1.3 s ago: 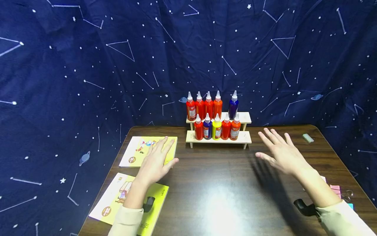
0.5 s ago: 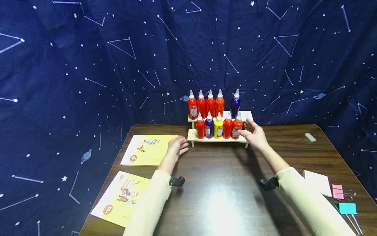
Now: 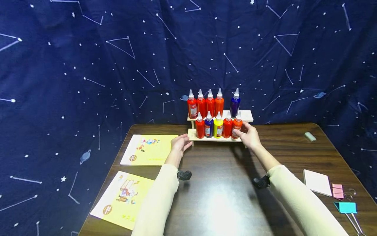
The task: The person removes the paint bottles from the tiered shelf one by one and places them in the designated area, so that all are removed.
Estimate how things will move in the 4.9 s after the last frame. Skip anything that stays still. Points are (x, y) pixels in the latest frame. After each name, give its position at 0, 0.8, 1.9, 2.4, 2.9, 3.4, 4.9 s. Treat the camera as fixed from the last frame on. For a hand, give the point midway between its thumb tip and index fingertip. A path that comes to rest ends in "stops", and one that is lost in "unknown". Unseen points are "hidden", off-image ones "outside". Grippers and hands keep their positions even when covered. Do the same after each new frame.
orange paint bottle: (237, 127) (255, 126) (272, 138) stops
red paint bottle: (227, 127) (227, 127) (227, 127) (227, 127) (228, 126) (235, 132) (283, 146)
right hand: (228, 126) (246, 125) (266, 131) (240, 120) (221, 122) (227, 129) (278, 141)

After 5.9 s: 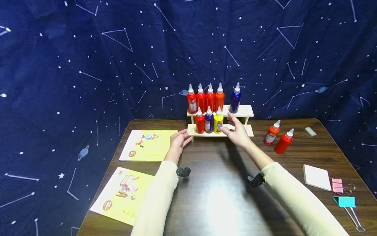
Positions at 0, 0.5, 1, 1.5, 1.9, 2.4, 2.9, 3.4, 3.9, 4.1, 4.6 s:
yellow paint bottle: (218, 122) (218, 122) (232, 131) (278, 152) (297, 154) stops
blue paint bottle: (209, 122) (209, 122) (209, 122) (209, 122) (209, 122) (209, 122) (209, 122) (209, 122) (209, 121) (210, 121) (226, 128)
right hand: (216, 120) (211, 118) (224, 128) (270, 148) (289, 149) (289, 149) (285, 140) (215, 126) (201, 116) (202, 116) (219, 124)

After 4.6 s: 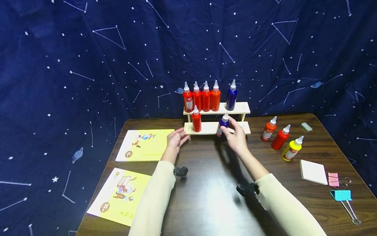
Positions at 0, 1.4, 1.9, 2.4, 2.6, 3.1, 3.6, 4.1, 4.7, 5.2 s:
blue paint bottle: (223, 126) (259, 138) stops
red paint bottle: (196, 121) (196, 121) (196, 121) (196, 120) (196, 120) (204, 127) (255, 145) (271, 145) (270, 144) (273, 142)
right hand: (216, 122) (256, 128) (211, 121) (191, 116) (189, 118) (197, 124) (247, 142) (264, 141) (263, 140) (272, 129)

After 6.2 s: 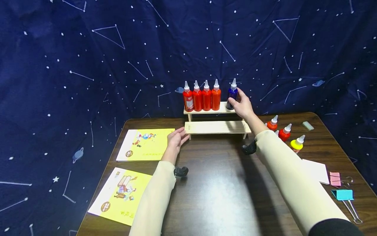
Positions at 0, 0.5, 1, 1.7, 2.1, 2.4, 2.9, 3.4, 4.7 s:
blue paint bottle: (232, 95) (234, 100) (251, 143) (284, 157) stops
orange paint bottle: (216, 97) (216, 97) (216, 97) (216, 97) (216, 97) (216, 97) (216, 97) (216, 97) (240, 128)
right hand: (225, 94) (225, 100) (242, 141) (274, 153) (275, 153) (285, 154) (240, 127) (214, 99) (232, 126)

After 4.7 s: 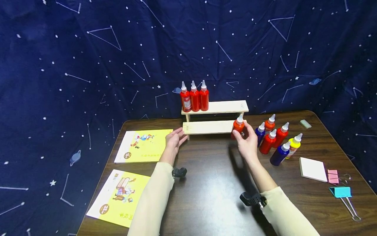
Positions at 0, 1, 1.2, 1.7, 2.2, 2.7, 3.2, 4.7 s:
orange paint bottle: (238, 127) (251, 143) stops
red paint bottle: (204, 98) (204, 98) (204, 98) (204, 98) (204, 98) (204, 97) (206, 99) (261, 151)
right hand: (229, 126) (243, 141) (244, 141) (235, 131) (205, 106) (199, 99) (198, 101) (253, 150)

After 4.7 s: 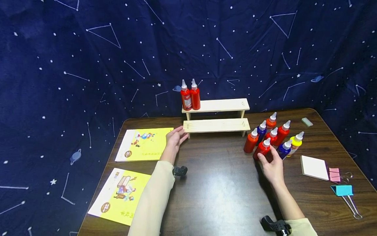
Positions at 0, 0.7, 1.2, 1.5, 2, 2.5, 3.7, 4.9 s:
red paint bottle: (195, 96) (195, 96) (195, 96) (195, 96) (195, 95) (199, 98) (274, 165) (270, 160)
right hand: (253, 148) (258, 149) (229, 127) (201, 111) (189, 95) (191, 98) (265, 163) (270, 154)

